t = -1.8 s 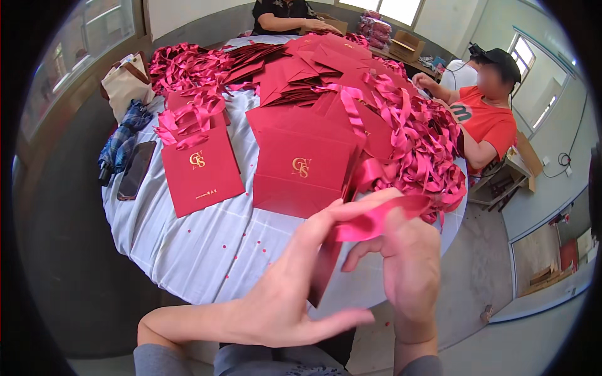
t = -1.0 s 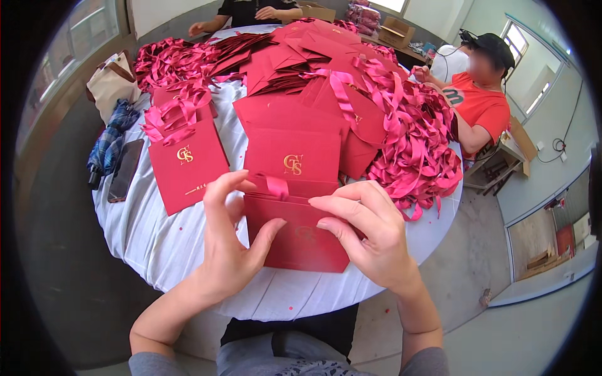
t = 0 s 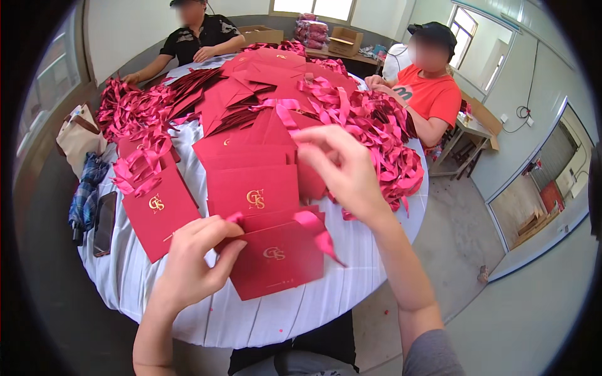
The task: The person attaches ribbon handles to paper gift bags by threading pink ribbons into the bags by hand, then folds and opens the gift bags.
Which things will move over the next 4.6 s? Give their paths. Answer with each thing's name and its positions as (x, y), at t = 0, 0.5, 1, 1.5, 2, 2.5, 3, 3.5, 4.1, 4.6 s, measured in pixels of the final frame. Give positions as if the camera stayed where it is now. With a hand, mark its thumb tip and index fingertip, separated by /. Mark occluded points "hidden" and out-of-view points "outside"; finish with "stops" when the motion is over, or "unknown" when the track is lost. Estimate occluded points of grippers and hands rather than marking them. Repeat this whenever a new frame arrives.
red paper gift bag with gold logo: (276, 256) (283, 259) (272, 249) (272, 249) (259, 234) (289, 227) (258, 262) (267, 261) (283, 245) (262, 239)
pink satin ribbon: (284, 111) (283, 102) (261, 240) (261, 250) (260, 264) (260, 259) (268, 266) (277, 274) (238, 231) (253, 251)
pink satin ribbon: (315, 231) (317, 227) (312, 200) (311, 207) (298, 207) (325, 230) (239, 220) (234, 218) (326, 235) (231, 222)
left hand: (240, 246)/(236, 239) (245, 232)/(246, 224) (237, 223)/(247, 218) (245, 237)/(249, 220) (238, 254)/(244, 233) (223, 254)/(237, 237) (236, 255)/(237, 243) (258, 260)/(251, 247) (250, 264)/(260, 251) (244, 253)/(249, 238)
right hand: (300, 162)/(297, 150) (293, 103)/(298, 100) (265, 240)/(269, 232) (263, 242)/(270, 244) (256, 255)/(265, 257) (244, 254)/(252, 245) (262, 246)/(271, 247) (260, 237)/(266, 241) (201, 179)/(207, 185) (258, 241)/(275, 229)

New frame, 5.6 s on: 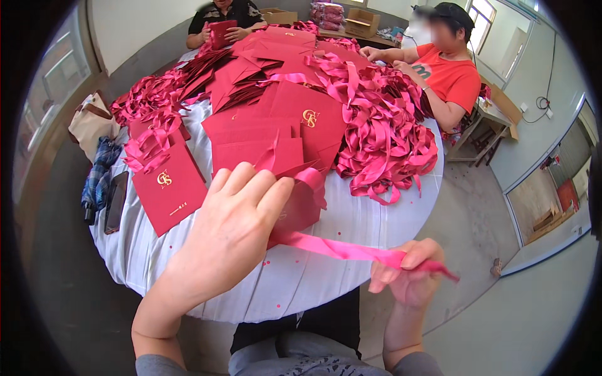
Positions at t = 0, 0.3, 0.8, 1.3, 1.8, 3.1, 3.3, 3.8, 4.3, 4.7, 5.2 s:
red paper gift bag with gold logo: (293, 209) (294, 203) (303, 201) (278, 213) (279, 217) (296, 225) (299, 226) (309, 225) (304, 226) (300, 220) (302, 218)
pink satin ribbon: (362, 252) (350, 260) (328, 274) (298, 248) (293, 246) (300, 256) (303, 256) (314, 266) (308, 258) (308, 257) (304, 252)
pink satin ribbon: (313, 183) (321, 182) (318, 151) (312, 158) (308, 158) (321, 169) (324, 171) (324, 173) (325, 171) (334, 184) (344, 202)
left hand: (264, 209)/(287, 186) (281, 208)/(309, 163) (295, 198)/(303, 166) (284, 187)/(291, 176) (280, 181)/(290, 175) (296, 205)/(304, 189) (298, 206)/(307, 192) (299, 217)/(302, 205) (295, 209)/(308, 186) (291, 213)/(297, 201) (289, 212)/(295, 203)
right hand: (421, 277)/(401, 271) (423, 263)/(389, 268) (367, 232)/(352, 230) (315, 197)/(320, 202) (307, 197)/(316, 203) (314, 211)/(325, 214) (317, 211)/(326, 213) (316, 208)/(319, 214) (322, 205)/(331, 185) (313, 202)/(311, 195) (300, 196)/(309, 199)

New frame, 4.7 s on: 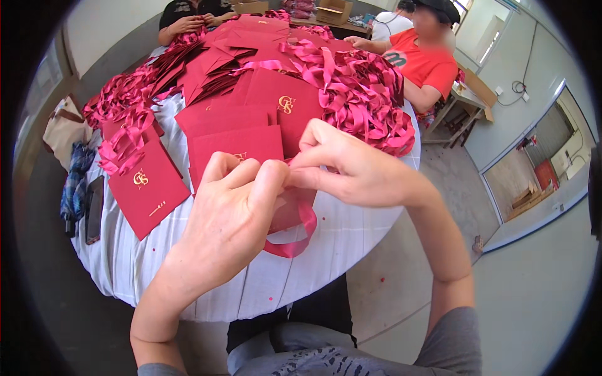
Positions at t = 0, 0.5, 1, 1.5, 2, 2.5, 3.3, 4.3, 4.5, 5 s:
red paper gift bag with gold logo: (285, 207) (287, 205) (298, 200) (294, 201) (297, 206) (299, 208) (292, 207) stops
pink satin ribbon: (296, 244) (291, 240) (292, 131) (298, 131) (340, 170) (317, 156) (306, 180) (297, 179) (300, 180) (285, 163)
pink satin ribbon: (317, 168) (329, 185) (319, 173) (324, 186) (328, 199) (333, 212) hidden hidden hidden hidden
left hand: (275, 201)/(281, 188) (273, 200)/(279, 190) (277, 202)/(279, 195) (280, 204)/(281, 192) (288, 204)/(287, 196) (290, 204)/(295, 178) (284, 201)/(297, 136) (283, 204)/(270, 124) (285, 207)/(272, 126) (279, 207)/(275, 142)
right hand: (297, 188)/(293, 181) (283, 183)/(292, 185) (298, 71)/(295, 83) (290, 177)/(279, 164) (326, 159)/(323, 158) (318, 136)/(322, 138) (315, 130)/(293, 120) (316, 194)/(284, 166) (308, 181)/(283, 160) (288, 134)/(274, 140)

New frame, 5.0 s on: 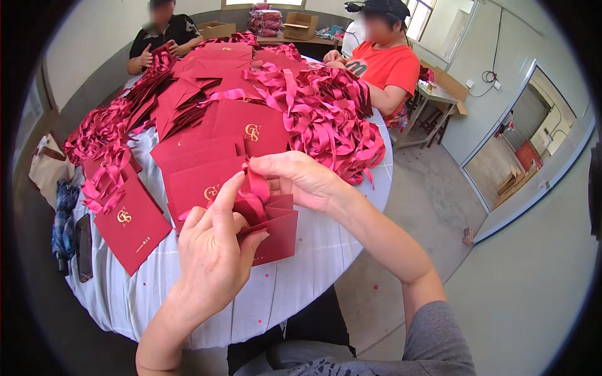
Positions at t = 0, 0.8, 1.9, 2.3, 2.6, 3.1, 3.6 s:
red paper gift bag with gold logo: (263, 233) (262, 238) (266, 230) (268, 229) (268, 230) (245, 246) (248, 276)
pink satin ribbon: (255, 190) (259, 177) (263, 168) (269, 172) (260, 165) (246, 212) (240, 249)
pink satin ribbon: hidden hidden (289, 155) (295, 161) (286, 166) (300, 161) (278, 196)
left hand: (253, 234)/(239, 174) (248, 230)/(231, 177) (263, 229)/(252, 233) (264, 232)/(254, 236) (265, 228)/(252, 233) (193, 200)/(197, 183) (206, 222)/(221, 229)
right hand: (254, 163)/(243, 168) (242, 213)/(233, 203) (255, 169)/(251, 168) (267, 206)/(262, 194) (256, 193)/(259, 189) (253, 170)/(261, 172) (241, 211)/(245, 203)

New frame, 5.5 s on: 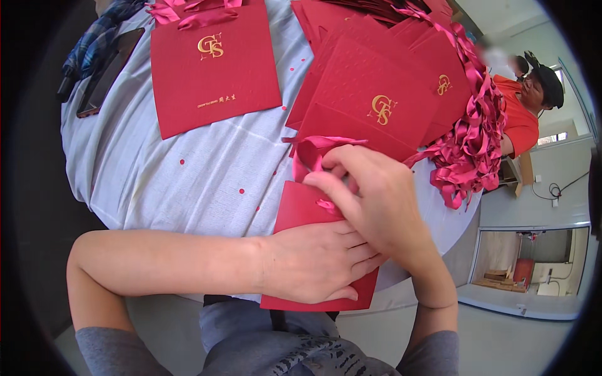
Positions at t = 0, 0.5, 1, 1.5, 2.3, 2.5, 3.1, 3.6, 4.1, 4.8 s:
red paper gift bag with gold logo: (318, 243) (320, 244) (319, 245) (321, 251) (323, 269) (333, 277) (210, 69) (214, 74) (211, 43) (215, 31)
pink satin ribbon: (325, 203) (327, 206) (324, 207) (338, 209) (355, 233) (365, 254) (205, 23) (205, 30) (209, 5) outside
pink satin ribbon: (309, 155) (305, 165) (293, 169) (296, 156) (334, 138) (409, 241) outside (203, 2) outside outside
left hand: (357, 298)/(382, 254) (359, 297)/(380, 258) (359, 300)/(382, 259) (356, 297)/(388, 254) (348, 236)/(340, 208) (344, 258)/(324, 220) (196, 29)/(180, 25) (175, 59)/(144, 70) (178, 28)/(172, 26) (178, 20)/(169, 6)
right hand: (325, 178)/(334, 163) (320, 159)/(318, 156) (309, 152)/(311, 144) (389, 175)/(385, 169) (371, 241)/(383, 226) (398, 262)/(411, 239) (267, 24)/outside (231, 66)/(267, 43) (222, 37)/(250, 27) (236, 26)/(267, 4)

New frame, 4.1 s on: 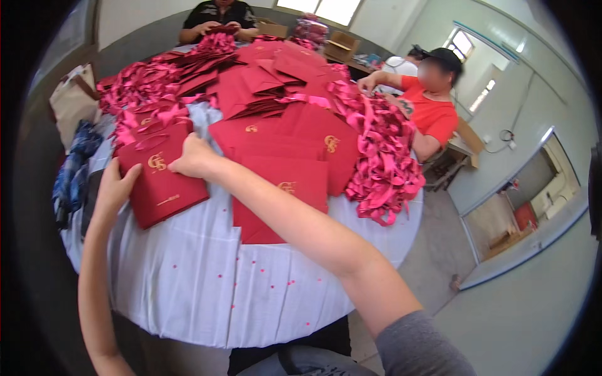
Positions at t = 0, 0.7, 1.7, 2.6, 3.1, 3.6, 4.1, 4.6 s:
red paper gift bag with gold logo: (162, 175) (162, 166) (207, 184) stops
left hand: (135, 167)/(129, 164) (132, 158)/(121, 145) (185, 237)/(169, 207) (247, 285)/(226, 261) (287, 303)/(262, 282) (230, 277)/(214, 263) (240, 270)/(230, 252) (244, 269)/(237, 251)
right hand: (168, 169)/(185, 154) (176, 163)/(190, 138) (532, 344)/(529, 358) (540, 319)/(543, 327) (508, 328)/(511, 324) (521, 318)/(534, 312) (527, 326)/(551, 323) outside

